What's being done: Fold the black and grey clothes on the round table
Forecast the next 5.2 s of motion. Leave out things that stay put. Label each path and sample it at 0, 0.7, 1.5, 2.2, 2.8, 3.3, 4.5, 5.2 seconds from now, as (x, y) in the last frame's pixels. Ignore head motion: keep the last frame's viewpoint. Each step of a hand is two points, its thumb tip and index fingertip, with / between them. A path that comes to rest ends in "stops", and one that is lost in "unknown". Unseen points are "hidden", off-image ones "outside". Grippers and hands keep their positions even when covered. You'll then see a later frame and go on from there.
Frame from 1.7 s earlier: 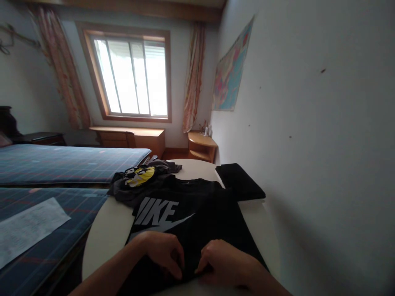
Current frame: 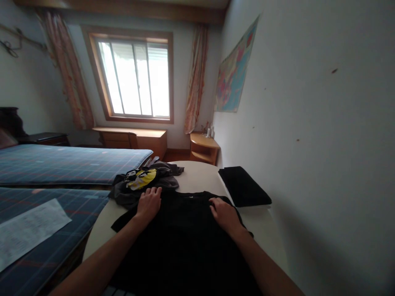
black Nike T-shirt: (184, 251) (178, 237) (176, 247) stops
left hand: (159, 197)/(162, 191) (158, 176)/(161, 169) (180, 207)/(177, 201) (185, 214)/(185, 202) (184, 213)/(181, 203) (193, 218)/(190, 203) (186, 202)/(187, 194) (191, 214)/(195, 207)
right hand: (213, 207)/(210, 203) (212, 186)/(211, 182) (225, 202)/(220, 196) (236, 193)/(234, 187) (202, 213)/(206, 203) (227, 214)/(232, 216) (204, 218)/(198, 208) (209, 229)/(207, 209)

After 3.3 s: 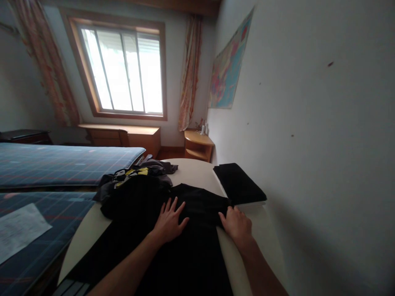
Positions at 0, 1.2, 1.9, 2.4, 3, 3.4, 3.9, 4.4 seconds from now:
black Nike T-shirt: (168, 251) (168, 252) (168, 252) (170, 252) (179, 247) (184, 242) (183, 246) (181, 246)
left hand: (187, 218)/(184, 202) (180, 201)/(181, 194) (185, 214)/(189, 206) (190, 216)/(191, 205) (192, 201)/(191, 193) (183, 195)/(182, 186) (203, 221)/(202, 204) (200, 220)/(198, 205)
right hand: (222, 212)/(228, 214) (199, 218)/(193, 208) (204, 229)/(201, 208) (214, 212)/(212, 205) (204, 214)/(206, 201) (207, 206)/(206, 196) (229, 211)/(230, 213) (222, 207)/(224, 205)

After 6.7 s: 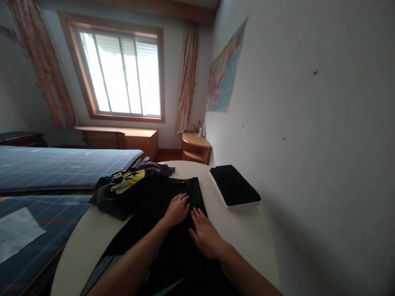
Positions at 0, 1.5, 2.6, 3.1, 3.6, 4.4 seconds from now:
black Nike T-shirt: (176, 245) (188, 235) (180, 238) (178, 235) (178, 236) (175, 243)
left hand: (188, 204)/(189, 197) (182, 205)/(184, 194) (188, 206)/(188, 197) (183, 201)/(182, 194) (184, 201)/(182, 194) (192, 220)/(193, 206)
right hand: (189, 230)/(191, 213) (218, 221)/(222, 227) (209, 264)/(199, 232) (225, 256)/(219, 238) (228, 259)/(219, 246) (210, 277)/(204, 263)

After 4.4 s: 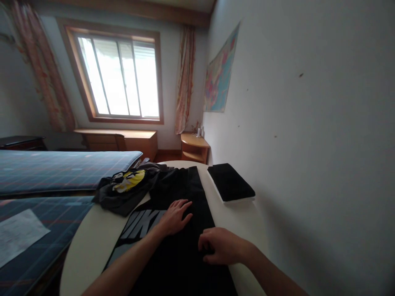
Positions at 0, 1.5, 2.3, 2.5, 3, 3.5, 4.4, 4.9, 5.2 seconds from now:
black Nike T-shirt: (175, 236) (179, 232) (179, 237) (182, 236) (182, 235) (182, 234) (181, 232) stops
left hand: (190, 215)/(192, 203) (198, 241)/(203, 221) (170, 200)/(170, 190) (153, 191)/(151, 184) (144, 178)/(143, 177) (145, 174)/(145, 170) (170, 181)/(171, 169) (160, 205)/(161, 193) (159, 199)/(160, 197)
right hand: (207, 265)/(201, 253) (204, 230)/(200, 216) (191, 200)/(198, 194) (191, 203)/(198, 195) unknown

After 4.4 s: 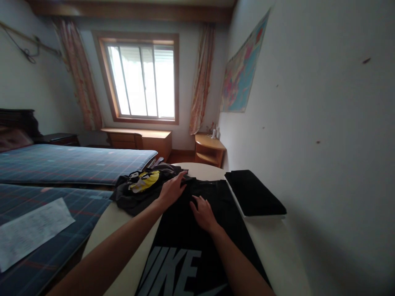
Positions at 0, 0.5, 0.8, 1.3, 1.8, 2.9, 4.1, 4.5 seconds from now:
black Nike T-shirt: (194, 245) (195, 246) (196, 244) (197, 239) (196, 237) (198, 239) (209, 238) (211, 238)
left hand: (184, 186)/(186, 173) (173, 211)/(175, 197) (172, 204)/(174, 201) (170, 210)/(175, 201) (166, 205)/(171, 204) (170, 205)/(170, 204) (192, 223)/(197, 212) (199, 236)/(203, 217)
right hand: (191, 203)/(191, 196) (196, 196)/(193, 196) (199, 201)/(197, 194) (191, 183)/(193, 179) (187, 181)/(184, 173) (175, 187)/(182, 187) (204, 192)/(200, 183) (204, 201)/(203, 196)

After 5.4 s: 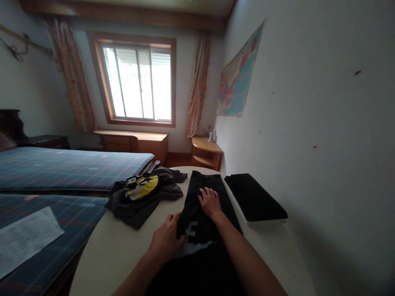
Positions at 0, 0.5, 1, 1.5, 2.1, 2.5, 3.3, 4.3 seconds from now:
left hand: (181, 235)/(182, 216) (185, 218)/(184, 211) (193, 237)/(195, 231) (194, 245)/(200, 228) (191, 251)/(195, 225) (181, 246)/(190, 237) (184, 227)/(189, 226) (184, 235)/(191, 227)
right hand: (200, 196)/(200, 191) (186, 263)/(187, 230) (207, 232)/(203, 217) (201, 211)/(199, 203) (203, 219)/(206, 208) (208, 219)/(209, 209) (205, 244)/(199, 226) (207, 257)/(205, 258)

